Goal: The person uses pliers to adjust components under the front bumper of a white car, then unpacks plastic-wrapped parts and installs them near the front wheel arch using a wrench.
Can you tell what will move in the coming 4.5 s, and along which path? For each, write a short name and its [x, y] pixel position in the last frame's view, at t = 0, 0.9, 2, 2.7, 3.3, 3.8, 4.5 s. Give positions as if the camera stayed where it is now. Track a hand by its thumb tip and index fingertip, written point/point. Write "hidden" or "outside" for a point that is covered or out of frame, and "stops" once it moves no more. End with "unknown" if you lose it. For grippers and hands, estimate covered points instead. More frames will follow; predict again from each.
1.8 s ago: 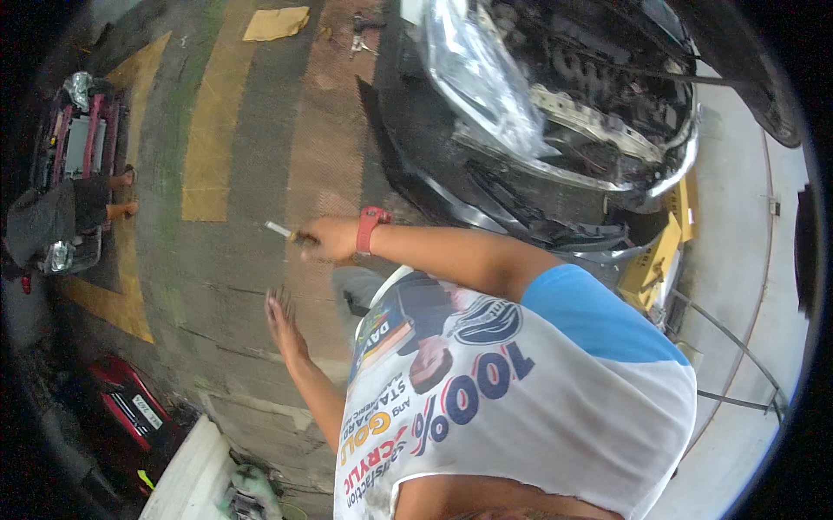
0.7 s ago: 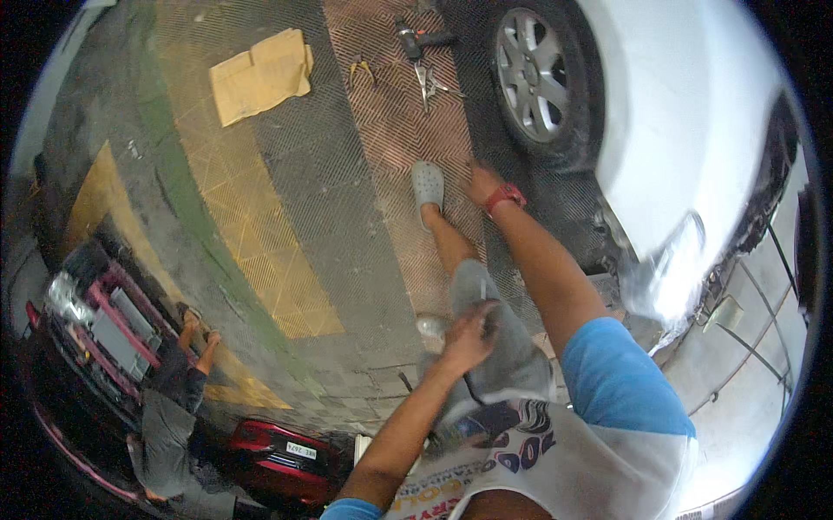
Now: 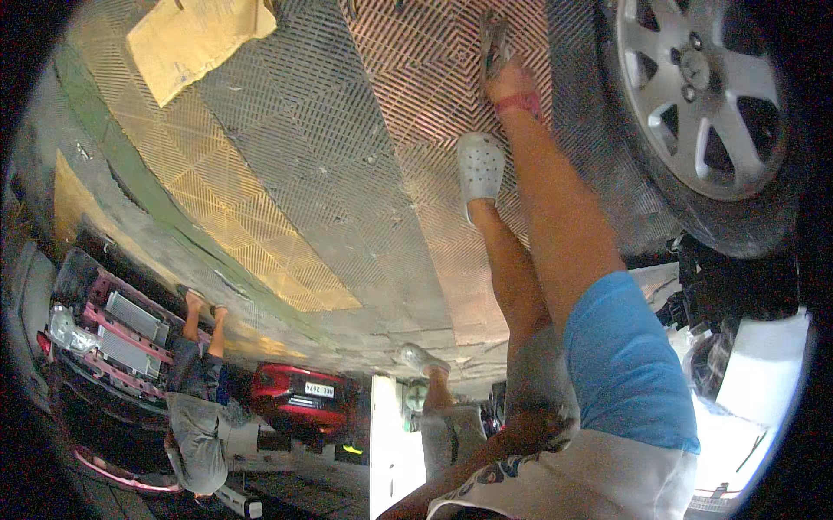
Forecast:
silver locking pliers: [493, 42] [476, 507] [614, 447] [655, 385] [711, 366] [734, 325] [736, 320]
yellow and black screwdriver: hidden [471, 507] [560, 420] [604, 390] [642, 391] [642, 400] [642, 414]
left hand: [565, 412]/[568, 392] [478, 496]/[476, 480] [613, 449]/[611, 441] [660, 384]/[657, 381] [707, 371]/[708, 363] [726, 337]/[726, 322] [733, 331]/[732, 313]
right hand: [473, 77]/[508, 58] [484, 511]/[492, 496] [570, 421]/[566, 414] [606, 390]/[599, 386] [643, 390]/[637, 388] [634, 410]/[627, 410] [641, 413]/[635, 415]

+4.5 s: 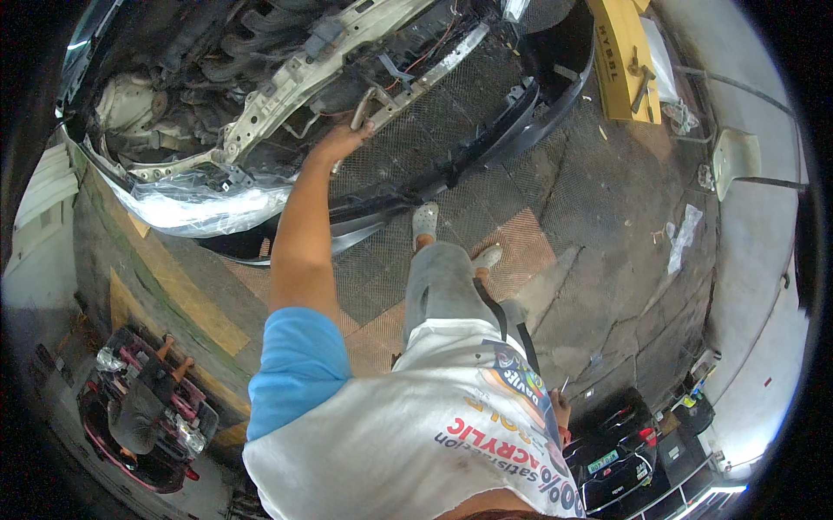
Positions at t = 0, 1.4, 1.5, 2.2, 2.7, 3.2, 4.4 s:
silver locking pliers: [361, 117] [483, 243] [491, 252] [520, 306] [495, 302] [461, 261] [362, 118]
yellow and black screwdriver: [562, 390] [545, 290] [557, 291] [574, 329] [558, 323] [528, 297] [565, 381]
left hand: [373, 126]/[358, 121] [489, 223]/[492, 215] [500, 234]/[499, 223] [521, 282]/[518, 267] [498, 278]/[495, 263] [463, 231]/[462, 218] [362, 134]/[359, 119]
right hand: [553, 388]/[547, 395] [526, 292]/[535, 282] [533, 300]/[536, 292] [561, 339]/[564, 327] [546, 335]/[547, 325] [514, 306]/[521, 298] [553, 376]/[550, 386]

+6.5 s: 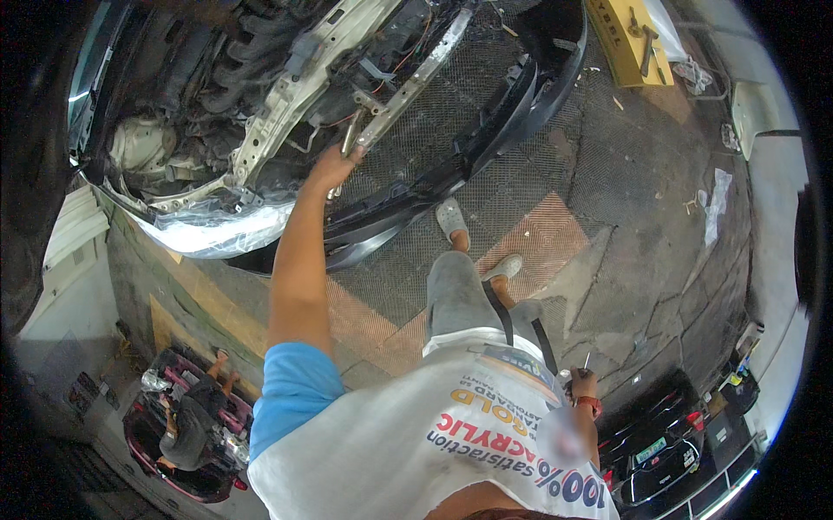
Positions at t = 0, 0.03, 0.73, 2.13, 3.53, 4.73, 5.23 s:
silver locking pliers: [350, 138] [350, 138] [366, 141] [349, 123] [337, 122] [355, 149] [357, 143]
yellow and black screwdriver: [586, 367] [586, 367] [574, 308] [582, 347] [581, 341] [576, 334] [574, 336]
left hand: [363, 147]/[351, 148] [363, 147]/[350, 146] [375, 154]/[361, 153] [346, 136]/[332, 133] [348, 132]/[338, 126] [363, 159]/[352, 158] [365, 159]/[352, 153]
right hand: [571, 367]/[571, 375] [571, 367]/[571, 376] [561, 312]/[564, 315] [569, 348]/[572, 351] [568, 342]/[571, 347] [565, 337]/[566, 343] [563, 338]/[566, 340]

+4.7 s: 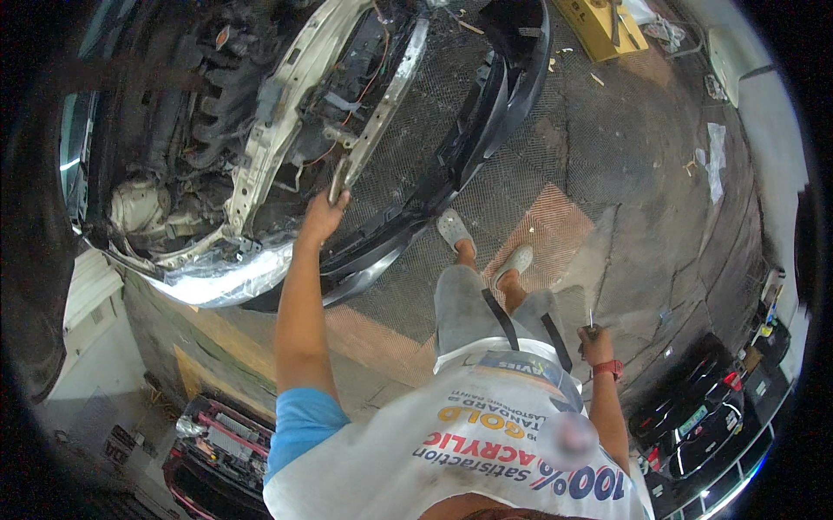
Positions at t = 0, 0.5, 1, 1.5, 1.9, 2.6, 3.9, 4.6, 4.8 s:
silver locking pliers: [338, 182] [347, 172] [459, 302] [563, 190] [635, 226] hidden [647, 151] [619, 40] [624, 37]
yellow and black screwdriver: [591, 325] [598, 321] [628, 223] [635, 191] [650, 232] hidden hidden [632, 38] [635, 33]
left hand: [347, 191]/[338, 191] [349, 190]/[336, 186] [456, 297]/[442, 302] [559, 189]/[558, 197] [366, 121]/[353, 117] [332, 130]/[325, 125] [506, 213]/[488, 216] [617, 165]/[603, 165] [616, 175]/[602, 178]
right hand: [580, 330]/[583, 335] [579, 330]/[583, 331] [602, 246]/[603, 249] [572, 229]/[565, 209] [626, 245]/[629, 241] [612, 350]/[614, 351] [634, 168]/[639, 176] [618, 58]/[623, 56] [623, 49]/[628, 43]

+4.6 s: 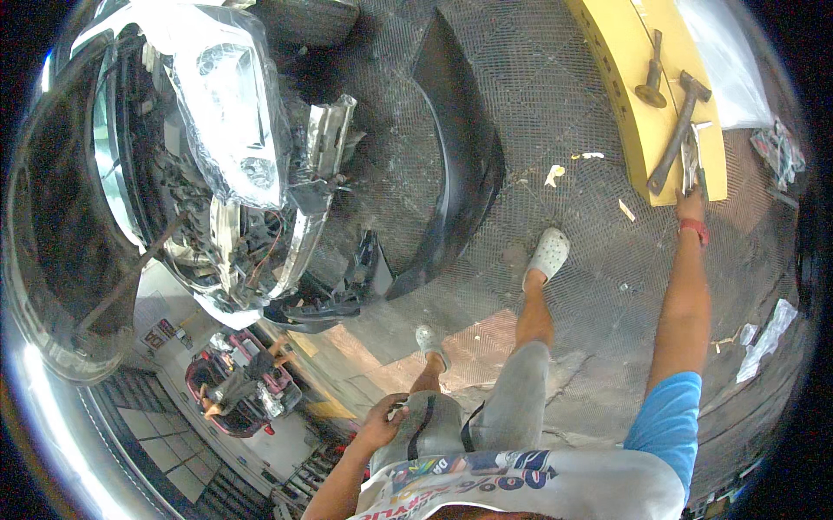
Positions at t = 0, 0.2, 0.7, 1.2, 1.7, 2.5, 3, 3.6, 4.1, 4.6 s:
silver locking pliers: [691, 162] [700, 161] [703, 180] [703, 180] hidden hidden hidden hidden hidden hidden
left hand: [407, 410]/[406, 396] [417, 410]/[416, 398] [438, 441]/[439, 433] [411, 427]/[415, 422] [414, 452]/[425, 446] [381, 486]/[392, 479] outside outside outside [369, 507]/[376, 502]
right hand: [678, 189]/[692, 185] [692, 178]/[709, 168] [531, 314]/[547, 295] [568, 346]/[581, 326] [387, 383]/[394, 364] [309, 317]/[312, 308] [305, 320]/[303, 315] [299, 357]/[302, 348] [320, 383]/[322, 371] [345, 382]/[351, 367]

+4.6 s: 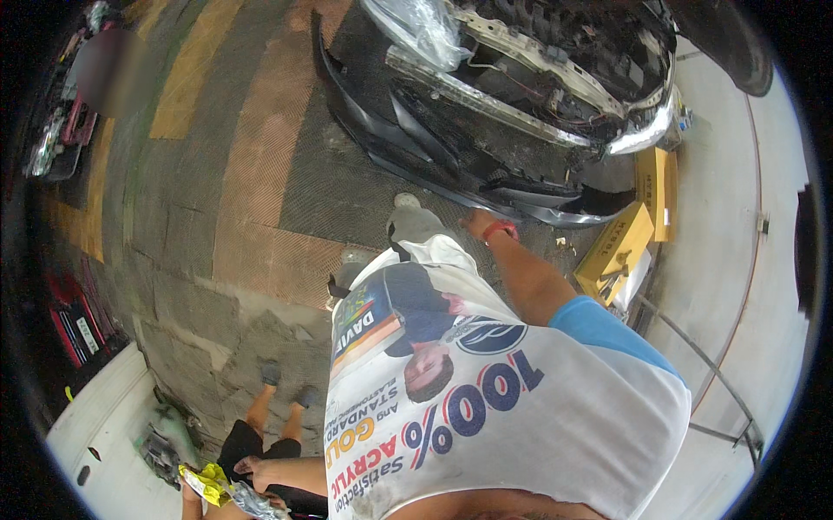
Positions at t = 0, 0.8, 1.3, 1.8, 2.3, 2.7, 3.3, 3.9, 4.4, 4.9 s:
plastic-wrapped parts: [256, 502] [278, 473] [246, 313] [226, 237] [213, 154] [171, 118] [131, 80] [136, 22] outside outside
left hand: [229, 459]/[227, 448] [276, 501]/[255, 492] [261, 346]/[252, 331] [217, 272]/[212, 253] [189, 159]/[191, 158] [140, 100]/[166, 105] [114, 67]/[137, 68] [126, 33]/[135, 25] outside outside
right hand: [457, 224]/[468, 216] [466, 184]/[469, 176] [248, 330]/[220, 295] [221, 265]/[216, 229] [197, 149]/[210, 134] [159, 108]/[149, 96] [131, 83]/[131, 72] [128, 30]/[133, 12] [165, 0]/outside outside

